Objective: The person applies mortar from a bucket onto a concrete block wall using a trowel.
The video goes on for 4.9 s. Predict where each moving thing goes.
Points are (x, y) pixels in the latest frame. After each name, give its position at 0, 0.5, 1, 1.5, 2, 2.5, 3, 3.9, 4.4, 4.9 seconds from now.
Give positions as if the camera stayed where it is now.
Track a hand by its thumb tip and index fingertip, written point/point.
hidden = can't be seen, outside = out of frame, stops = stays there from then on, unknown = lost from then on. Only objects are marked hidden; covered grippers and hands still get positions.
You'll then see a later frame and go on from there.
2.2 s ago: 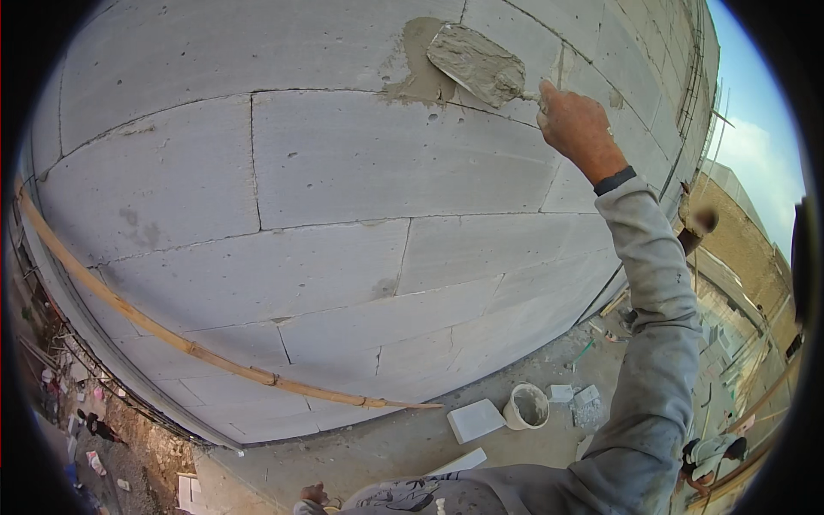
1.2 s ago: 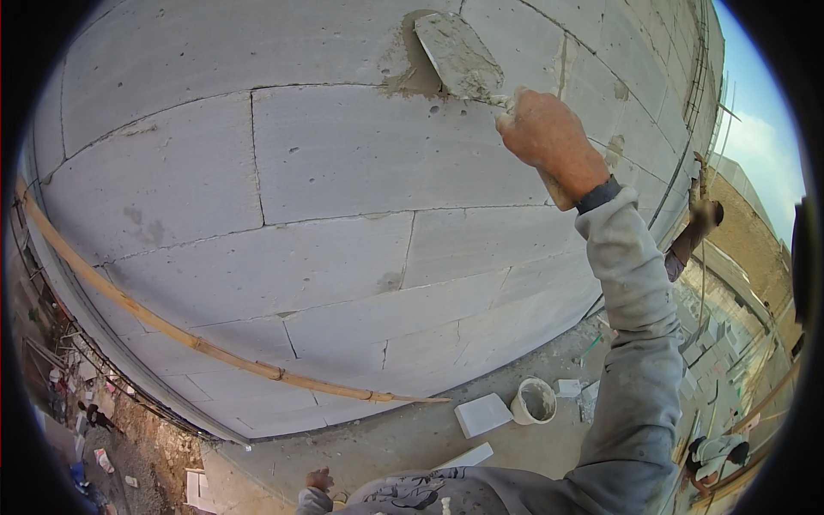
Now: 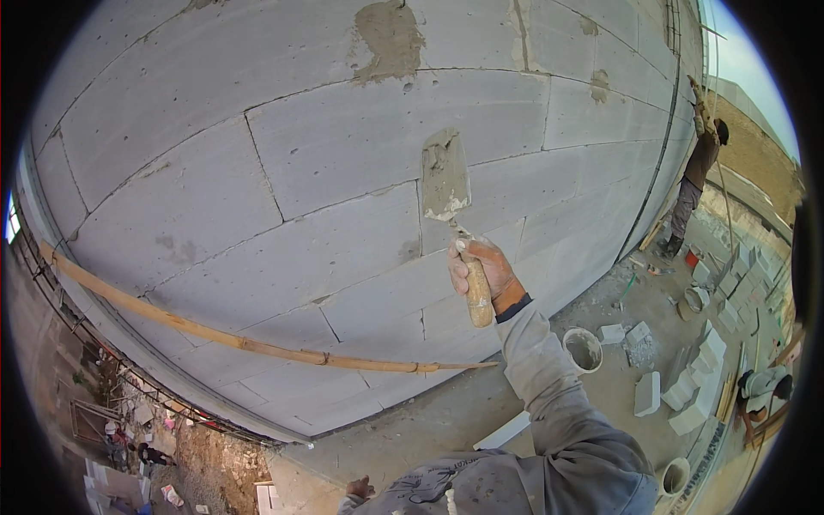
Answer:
steel trowel with wooden handle: (453, 212) (483, 437) (510, 426) (554, 433) (591, 436) (621, 437) (630, 444) (642, 434) (649, 432) (633, 426)
left hand: (375, 485)/(369, 482) (366, 493)/(366, 496) (395, 482)/(397, 491) (471, 494)/(462, 498) (471, 503)/(463, 508) outside outside (553, 497)/(548, 494) (582, 461)/(573, 471) (567, 468)/(559, 470)
right hand: (463, 247)/(455, 255) (488, 440)/(490, 447) (517, 433)/(517, 437) (567, 439)/(565, 439) (590, 442)/(585, 440) (607, 439)/(606, 439) (633, 453)/(630, 454) (643, 445)/(638, 448) (650, 440)/(645, 442) (647, 435)/(644, 438)

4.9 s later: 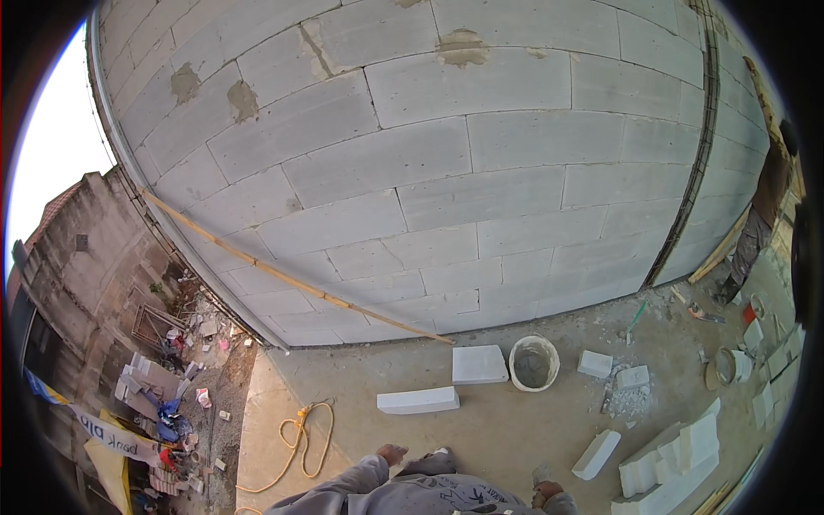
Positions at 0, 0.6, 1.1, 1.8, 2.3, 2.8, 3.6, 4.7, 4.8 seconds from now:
steel trowel with wooden handle: (542, 479) hidden hidden (558, 375) (539, 389) (565, 417) (491, 346) (378, 15) (385, 12)
white mortar bucket: (533, 364) (533, 364) (533, 364) (533, 364) (533, 364) (536, 368) (532, 340) hidden hidden
left hand: (406, 455)/(404, 454) (430, 384)/(427, 386) (458, 396)/(458, 392) (490, 377)/(485, 384) (512, 357)/(501, 361) (512, 363)/(506, 367) (457, 349)/(452, 355) (426, 400)/(425, 403) (426, 401)/(424, 404)
right hand: (548, 501)/(545, 501) (550, 443)/(547, 446) (563, 364)/(560, 366) (566, 384)/(566, 388) (548, 404)/(553, 398) (583, 427)/(584, 422) (511, 373)/(504, 361) (365, 48)/(371, 53) (367, 44)/(372, 50)

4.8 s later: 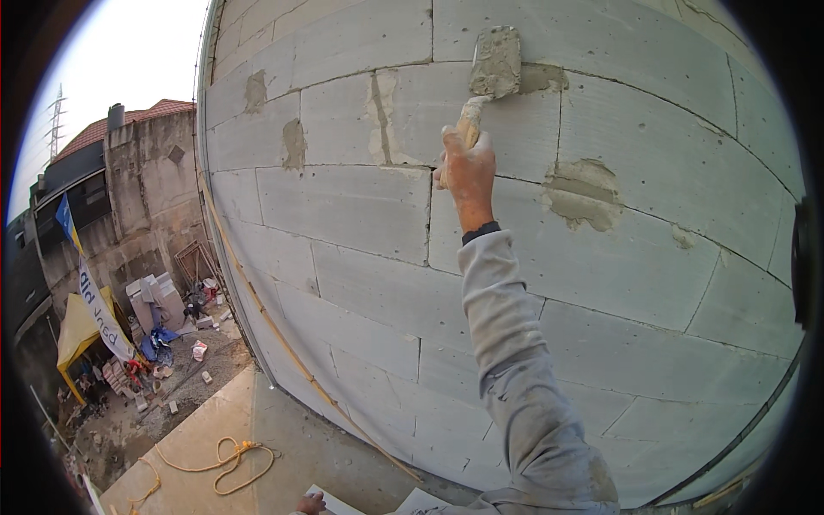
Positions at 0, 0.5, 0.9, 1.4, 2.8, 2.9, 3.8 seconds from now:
steel trowel with wooden handle: (488, 85) (465, 81) (444, 115) (422, 111) (428, 32) (392, 59) (377, 111)
left hand: outside outside outside outside (329, 509)/(330, 513) stops
right hand: (442, 131)/(452, 142) (416, 144)/(433, 154) (411, 163)/(426, 172) (405, 164)/(422, 169) (422, 75)/(435, 86) (403, 101)/(418, 110) (393, 154)/(409, 163)

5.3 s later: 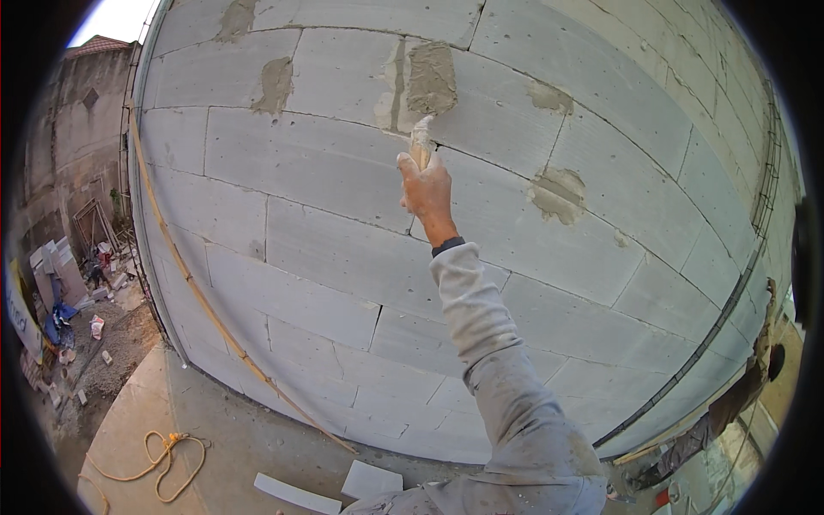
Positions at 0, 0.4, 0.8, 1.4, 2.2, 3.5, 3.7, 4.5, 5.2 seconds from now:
steel trowel with wooden handle: (427, 100) (393, 108) (389, 106) (420, 108) (451, 88) (406, 84) (542, 84) (538, 46) (419, 34)
left hand: outside outside outside outside outside outside outside (287, 511)/(289, 511) (298, 504)/(303, 505)
right hand: (409, 156)/(421, 163) (396, 155)/(407, 164) (401, 151)/(410, 158) (412, 162)/(418, 168) (431, 131)/(443, 137) (419, 135)/(435, 135) (465, 101)/(473, 110) (492, 73)/(497, 80) (439, 74)/(451, 79)

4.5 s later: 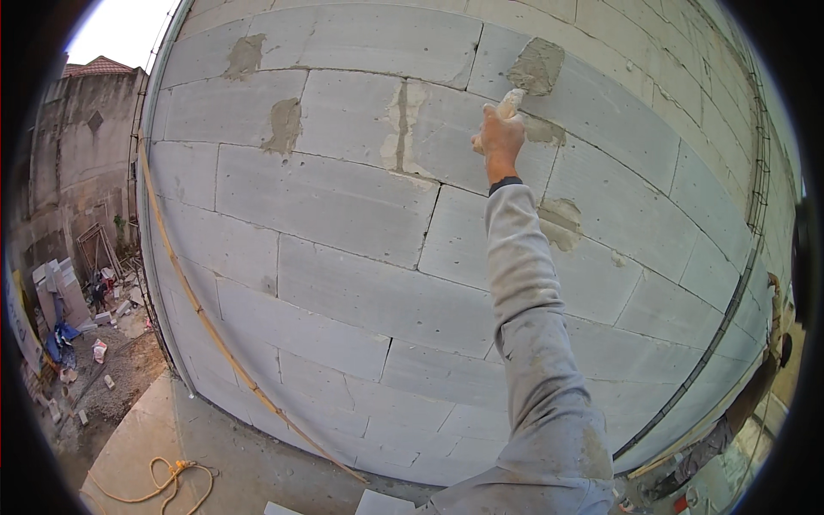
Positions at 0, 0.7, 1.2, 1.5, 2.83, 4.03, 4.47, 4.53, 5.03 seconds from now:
steel trowel with wooden handle: (528, 82) (418, 77) (394, 110) (453, 161) outside outside outside stops
right hand: (486, 112)/(492, 118) (438, 115)/(448, 119) (420, 153)/(431, 146) (445, 227)/(459, 228) outside outside outside stops

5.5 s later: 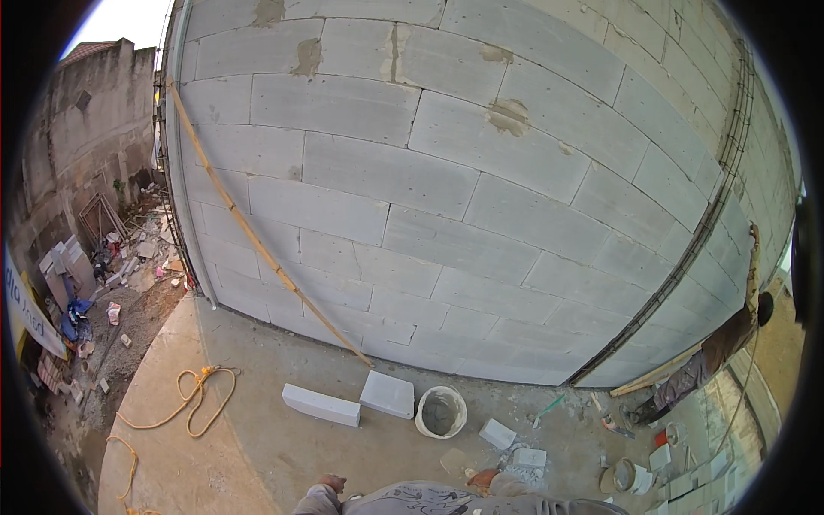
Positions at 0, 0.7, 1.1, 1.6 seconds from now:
steel trowel with wooden handle: (460, 466) (448, 474) (460, 498) (465, 502)
left hand: (341, 493)/(341, 488) (320, 484)/(320, 479) (317, 479)/(320, 475) (342, 470)/(340, 473)
right hand: (465, 487)/(475, 487) (455, 495)/(455, 493) (451, 511)/(451, 507) (462, 514)/(462, 513)

